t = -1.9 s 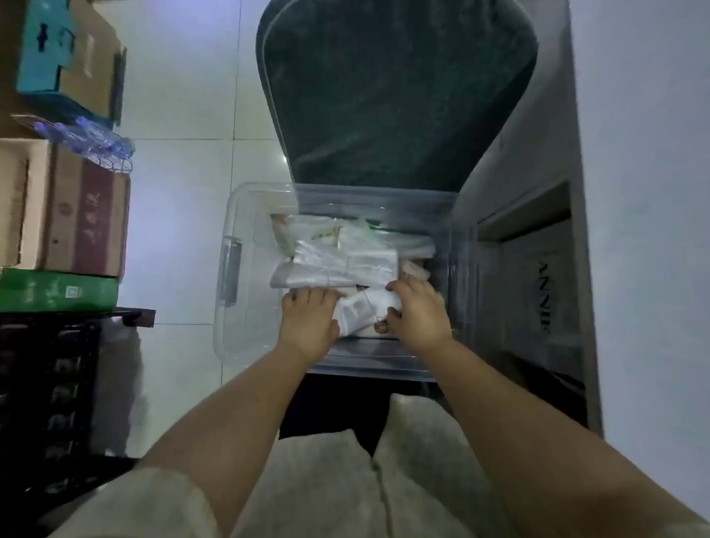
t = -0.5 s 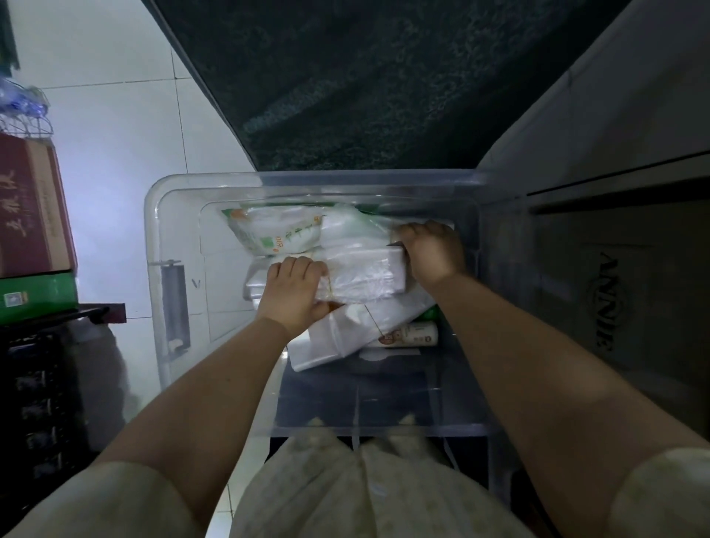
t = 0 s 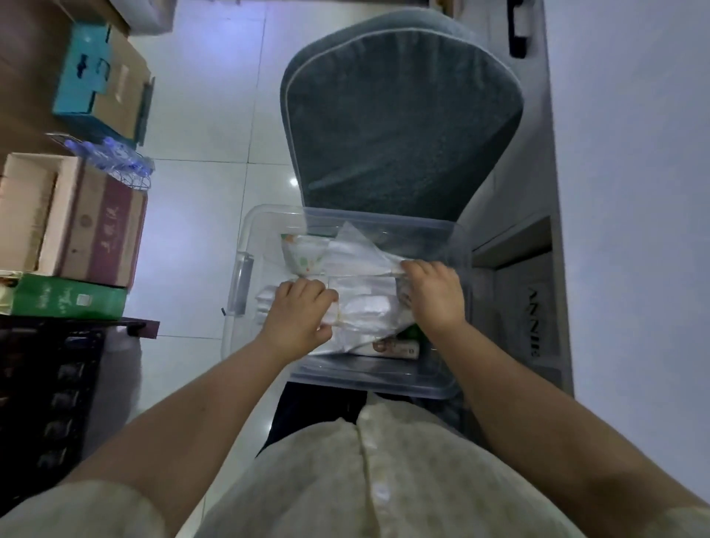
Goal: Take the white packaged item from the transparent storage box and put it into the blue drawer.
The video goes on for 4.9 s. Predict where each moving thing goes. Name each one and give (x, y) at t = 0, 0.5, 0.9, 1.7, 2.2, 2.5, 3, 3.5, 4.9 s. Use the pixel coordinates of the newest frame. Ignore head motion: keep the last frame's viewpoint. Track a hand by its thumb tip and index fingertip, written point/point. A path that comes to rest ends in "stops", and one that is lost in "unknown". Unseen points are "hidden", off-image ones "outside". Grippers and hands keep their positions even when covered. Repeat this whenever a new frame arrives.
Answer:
banded bundle of clear plastic bags: (333, 307) (325, 334) (387, 493) hidden hidden hidden hidden hidden hidden
small bundle of whitish plastic bags: (377, 260) (383, 304) outside hidden hidden hidden hidden hidden hidden
left hand: (319, 333)/(327, 306) (305, 356)/(324, 332) (353, 489)/(391, 484) unknown
right hand: (415, 288)/(405, 264) (420, 357)/(419, 328) outside unknown

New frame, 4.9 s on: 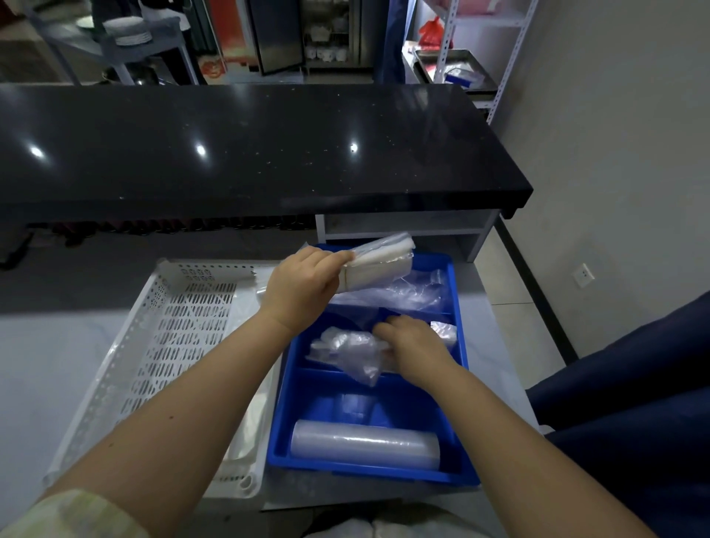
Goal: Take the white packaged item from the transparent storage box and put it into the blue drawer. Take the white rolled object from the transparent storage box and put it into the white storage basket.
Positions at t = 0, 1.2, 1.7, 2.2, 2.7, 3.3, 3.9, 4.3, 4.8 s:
banded bundle of clear plastic bags: (342, 274) (381, 350) (374, 360) hidden hidden hidden hidden hidden hidden
small bundle of whitish plastic bags: (357, 253) (400, 331) (376, 337) hidden hidden hidden hidden hidden hidden
loose folded clear plastic bags: (372, 348) (523, 295) (451, 304) (368, 336) (370, 336) (373, 345) (370, 327) stops
left hand: (331, 272)/(345, 255) (376, 339)/(397, 324) (347, 320)/(352, 295) (326, 311)/(326, 285) (343, 314)/(357, 303) (361, 352)/(360, 333) (341, 332)/(338, 308) (181, 386)/(174, 358) outside
right hand: (389, 351)/(377, 333) (577, 283)/(575, 260) (481, 300)/(477, 283) (395, 322)/(385, 310) (380, 332)/(374, 313) (386, 349)/(382, 335) (372, 330)/(368, 307) (218, 375)/(202, 352) outside

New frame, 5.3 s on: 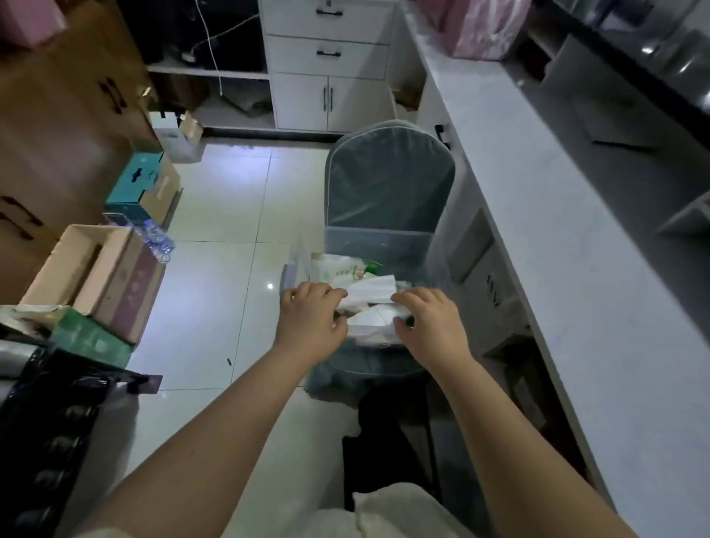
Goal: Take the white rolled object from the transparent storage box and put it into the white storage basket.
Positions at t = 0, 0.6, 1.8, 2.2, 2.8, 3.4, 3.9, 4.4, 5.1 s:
long banded bundle of white bags: (364, 291) (364, 291) (360, 282) (383, 236) (397, 222) (533, 329) outside outside outside
long banded bundle of white bags: (374, 319) (374, 319) (374, 299) (394, 244) (400, 233) (523, 348) outside outside outside
left hand: (345, 314)/(345, 291) (354, 296)/(351, 285) (363, 283)/(361, 280) (383, 241)/(387, 233) (383, 231)/(404, 220) (502, 329)/(546, 330) outside outside outside
right hand: (399, 319)/(395, 297) (384, 294)/(377, 288) (386, 304)/(376, 295) (393, 245)/(390, 241) (410, 231)/(408, 223) (510, 408)/(525, 395) outside unknown

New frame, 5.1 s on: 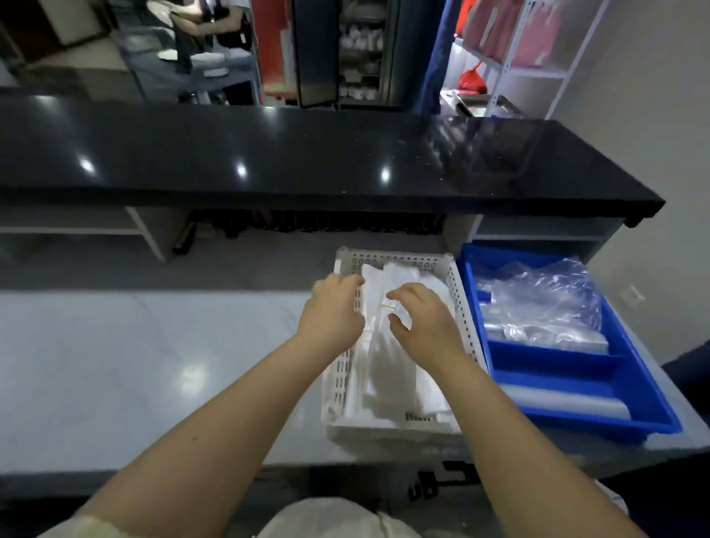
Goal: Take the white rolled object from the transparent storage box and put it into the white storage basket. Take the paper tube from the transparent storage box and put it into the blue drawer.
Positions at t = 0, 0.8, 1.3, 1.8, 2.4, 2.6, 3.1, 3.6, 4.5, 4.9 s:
white roll with printed label: outside outside outside outside outside outside outside outside (623, 436) (563, 360)
white roll with printed label: outside outside outside outside outside outside outside outside (523, 439) (543, 318)
left hand: (354, 310)/(362, 277) outside outside outside outside outside outside outside (463, 446)/(490, 405) (503, 325)/(522, 294)
right hand: (394, 317)/(389, 296) outside outside outside outside outside outside outside (655, 467)/(643, 408) (594, 389)/(574, 350)

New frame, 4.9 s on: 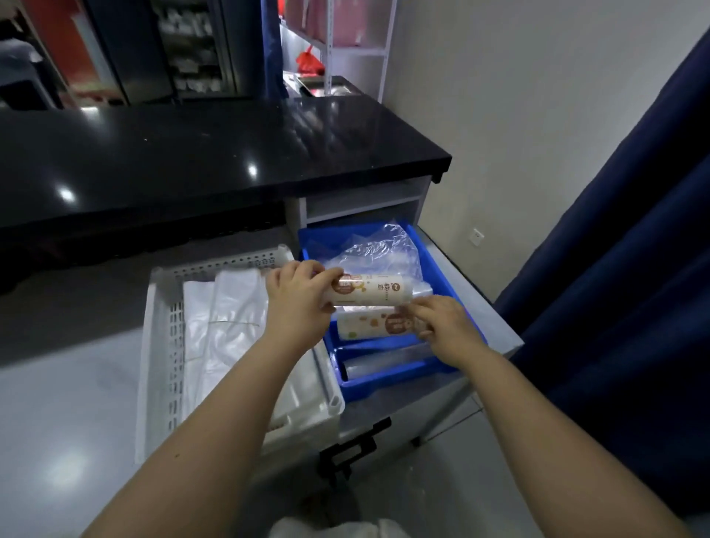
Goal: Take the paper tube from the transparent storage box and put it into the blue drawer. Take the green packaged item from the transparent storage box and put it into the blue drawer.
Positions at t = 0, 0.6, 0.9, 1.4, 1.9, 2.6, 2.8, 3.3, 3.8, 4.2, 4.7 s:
white roll with printed label: (383, 323) (406, 312) (423, 317) (423, 317) (423, 317) hidden hidden hidden hidden hidden hidden
white roll with printed label: (359, 289) (371, 271) (361, 274) (350, 293) (417, 346) (389, 365) (389, 365) hidden hidden hidden hidden
plain translucent plastic roll: (388, 359) (388, 359) (395, 355) (407, 300) (411, 277) (390, 337) stops
left hand: (328, 307)/(337, 272) (348, 297)/(347, 263) (337, 302)/(335, 266) (325, 321)/(321, 287) (401, 353)/(400, 323) (331, 351)/(328, 329) (321, 368)/(316, 346) outside unknown
right hand: (424, 337)/(400, 308) (399, 358)/(390, 345) (405, 355)/(389, 334) (426, 310)/(409, 281) (428, 289)/(418, 260) (399, 346)/(385, 323) (379, 342)/(362, 316) outside unknown

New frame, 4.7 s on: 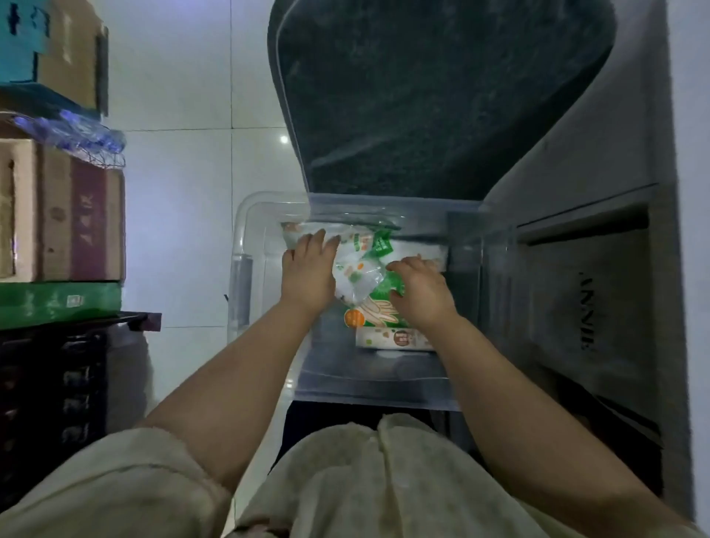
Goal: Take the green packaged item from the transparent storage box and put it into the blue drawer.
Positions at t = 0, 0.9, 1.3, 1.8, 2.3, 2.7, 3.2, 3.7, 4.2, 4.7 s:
green and white glove packets: (342, 255) (338, 268) (345, 270) (353, 276) (383, 270) (442, 406) outside hidden hidden hidden
left hand: (324, 275)/(332, 236) (323, 285)/(346, 276) (353, 275)/(362, 241) (333, 276)/(346, 261) (353, 279)/(367, 265) (414, 415)/(462, 410) outside unknown
right hand: (396, 291)/(391, 263) (414, 274)/(407, 258) (406, 281)/(399, 265) (430, 299)/(419, 281) (463, 344)/(459, 318) (439, 531)/(462, 515) outside unknown

